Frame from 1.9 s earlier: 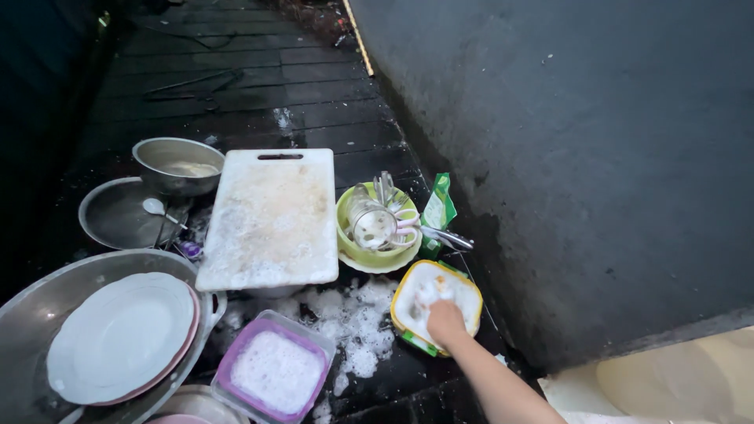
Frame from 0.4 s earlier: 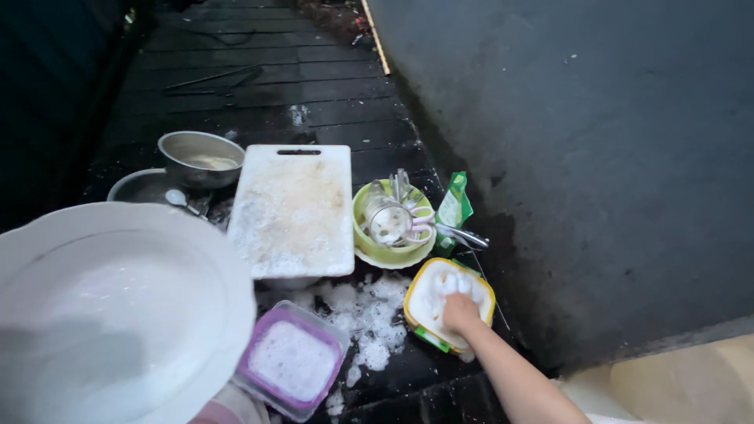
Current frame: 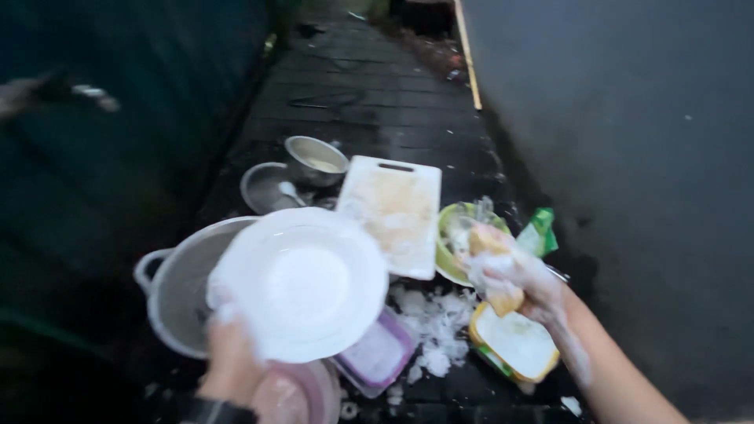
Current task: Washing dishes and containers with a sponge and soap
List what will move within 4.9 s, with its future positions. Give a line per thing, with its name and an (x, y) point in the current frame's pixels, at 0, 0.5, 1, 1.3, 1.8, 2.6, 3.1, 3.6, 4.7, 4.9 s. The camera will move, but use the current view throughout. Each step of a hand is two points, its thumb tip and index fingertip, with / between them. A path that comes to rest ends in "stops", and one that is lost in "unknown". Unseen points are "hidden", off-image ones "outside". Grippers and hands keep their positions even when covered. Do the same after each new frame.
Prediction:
yellow sponge: (495, 269) (278, 267) (168, 282) (180, 213) (345, 222) (180, 209) (270, 203) (233, 367) (309, 213) (347, 260)
white scalloped plate: (302, 283) (314, 265) (253, 242) (284, 255) (248, 272) (231, 287) (224, 298) (235, 311) (246, 294) (240, 286)
left hand: (226, 283)/(262, 274) (213, 271)/(255, 257) (132, 267)/(186, 238) (154, 266)/(210, 252) (84, 294)/(179, 258) (151, 276)/(188, 265) (132, 284)/(165, 268) (130, 293)/(204, 272) (175, 308)/(196, 280) (175, 310)/(186, 278)
right hand: (485, 269)/(473, 237) (263, 285)/(276, 268) (195, 293)/(154, 247) (202, 263)/(185, 221) (303, 251)/(296, 216) (189, 223)/(168, 198) (254, 224)/(259, 182) (190, 382)/(144, 347) (280, 215)/(295, 215) (317, 268)/(321, 262)

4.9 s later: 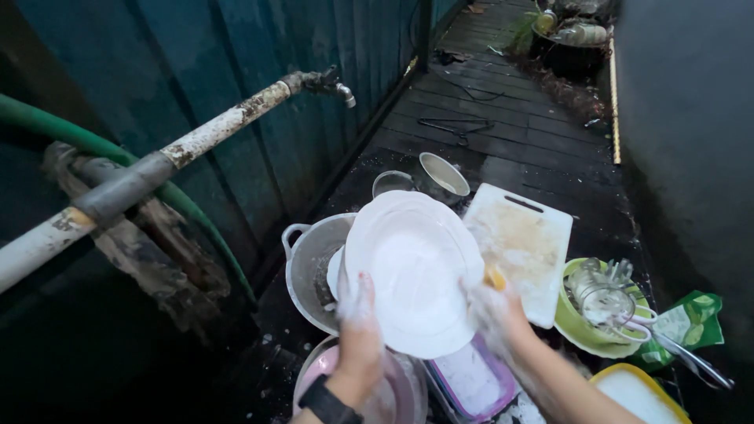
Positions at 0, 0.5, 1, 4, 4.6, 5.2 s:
yellow sponge: (495, 280) (511, 189) (431, 311) (671, 407) (471, 278) (440, 322)
white scalloped plate: (413, 273) (435, 251) (426, 267) hidden hidden hidden
pink plastic plate: (368, 391) (368, 391) (368, 391) (361, 309) (506, 335) (450, 284)
left hand: (366, 276)/(369, 253) (380, 250)/(394, 235) (363, 260)/(387, 245) (332, 280)/(325, 264) (424, 293)/(434, 294) (370, 259)/(389, 256)
right hand: (463, 280)/(468, 275) (478, 196)/(479, 180) (437, 330)/(422, 280) (693, 335)/(662, 322) (455, 296)/(470, 284) (460, 350)/(450, 329)

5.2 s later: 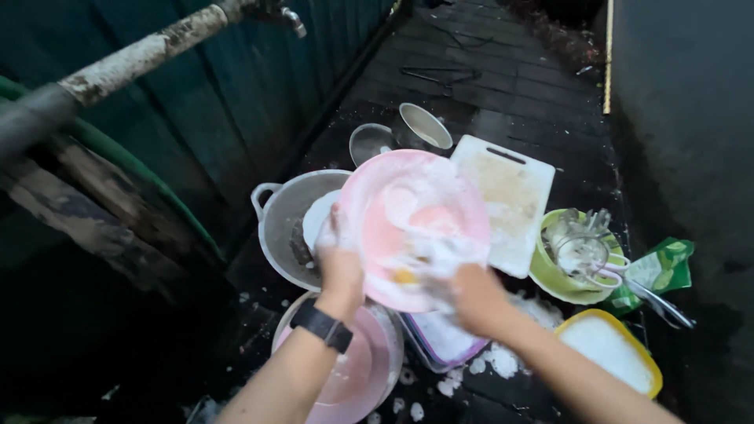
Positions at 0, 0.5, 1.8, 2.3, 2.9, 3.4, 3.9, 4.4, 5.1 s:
yellow sponge: (412, 271) (434, 256) (398, 206) (405, 175) (490, 215) (413, 162) (387, 189) (404, 249) (530, 237)
pink plastic plate: (413, 230) (409, 235) (426, 219) (384, 189) (411, 153) (424, 215) (406, 189) (365, 148) (339, 230)
left hand: (334, 207)/(358, 204) (335, 207)/(360, 210) (372, 197)/(346, 171) (334, 178)/(362, 205) (339, 161)/(364, 178) (373, 196)/(379, 178) (367, 190)/(369, 180) (342, 191)/(316, 183) (345, 255)/(344, 258)
right hand: (432, 297)/(422, 277) (451, 286)/(445, 265) (421, 236)/(414, 215) (429, 205)/(425, 182) (453, 167)/(443, 155) (398, 194)/(410, 199) (390, 224)/(388, 204) (403, 205)/(386, 223) (524, 229)/(514, 234)

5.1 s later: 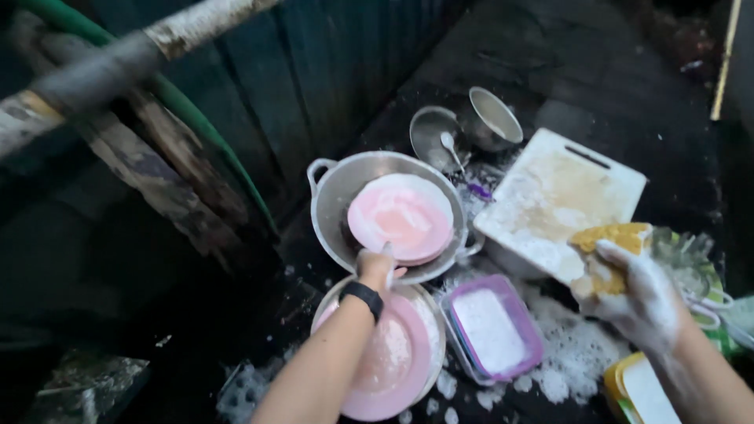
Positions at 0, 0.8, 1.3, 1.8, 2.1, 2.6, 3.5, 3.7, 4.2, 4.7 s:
yellow sponge: (607, 256) (547, 257) (600, 296) (652, 397) (646, 397) (574, 180) (433, 179) (504, 222) (564, 251) (478, 233)
pink plastic plate: (381, 355) (371, 355) (365, 330) (483, 232) (481, 210) (527, 242) (507, 210) (471, 205) (465, 231) (507, 198)
left hand: (391, 243)/(389, 246) (338, 352)/(319, 335) (347, 285)/(346, 288) (394, 191)/(412, 189) (380, 190)/(403, 188) (427, 207)/(447, 206) (410, 186)/(424, 193) (365, 159)/(395, 177) (392, 174)/(418, 180) (436, 195)/(422, 187)
right hand: (602, 245)/(586, 249) (545, 249)/(538, 254) (606, 267)/(589, 283) (631, 408)/(662, 401) (632, 407)/(639, 382) (531, 197)/(533, 194) (456, 225)/(454, 212) (494, 244)/(510, 214) (555, 269)/(547, 243) (467, 263)/(479, 202)

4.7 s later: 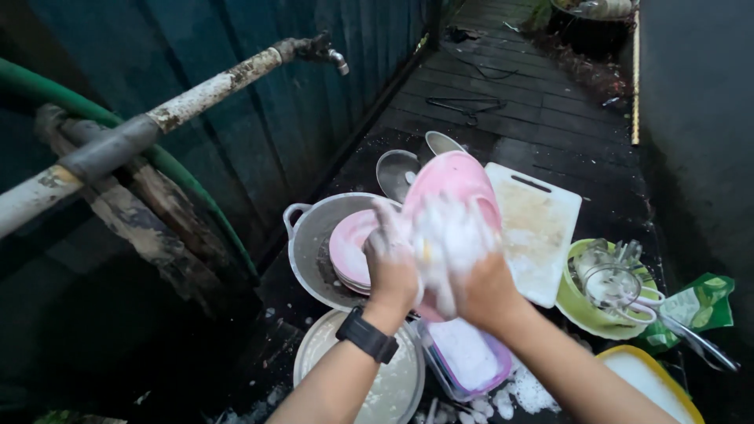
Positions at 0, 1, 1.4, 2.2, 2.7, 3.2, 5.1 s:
yellow sponge: (434, 250) (538, 229) (430, 290) (403, 254) (522, 306) (641, 389) (574, 330)
pink plastic plate: (454, 218) (449, 243) (455, 254) (433, 227) (377, 250) stops
purple plastic container: (469, 353) (469, 353) (469, 353) (469, 353) (469, 353) (469, 353) (500, 297)
left hand: (399, 222)/(388, 217) (385, 209)/(381, 228) (405, 247)/(416, 242) (383, 232)/(394, 222) (352, 273)/(351, 266) (400, 337)/(396, 345) (438, 226)/(472, 221)
right hand: (428, 277)/(430, 224) (509, 213)/(500, 196) (427, 301)/(444, 305) (418, 259)/(419, 243) (529, 320)/(523, 305) (671, 364)/(650, 370) (548, 264)/(508, 263)

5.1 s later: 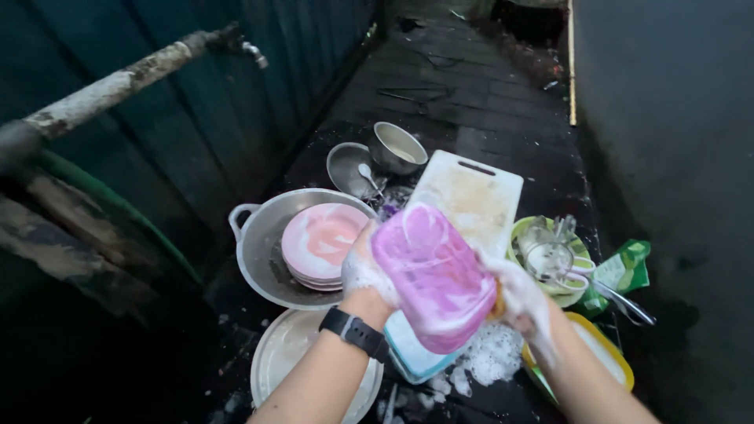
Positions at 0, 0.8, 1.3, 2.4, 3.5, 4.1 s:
yellow sponge: (497, 300) hidden hidden (337, 239) (569, 350) (567, 363)
purple plastic container: (434, 277) (426, 280) (432, 291) (315, 240) (318, 234) (318, 234)
blue plastic container: (421, 350) (421, 350) (421, 350) (421, 350) (413, 338) (397, 218)
left hand: (372, 213)/(404, 206) (409, 248)/(445, 255) (413, 244)/(437, 254) (386, 336)/(390, 338) (448, 369)/(422, 356) (342, 194)/(364, 209)
right hand: (470, 242)/(439, 244) (437, 271)/(418, 280) (439, 298)/(432, 294) (330, 257)/(342, 244) (564, 378)/(576, 373) (557, 369)/(566, 349)

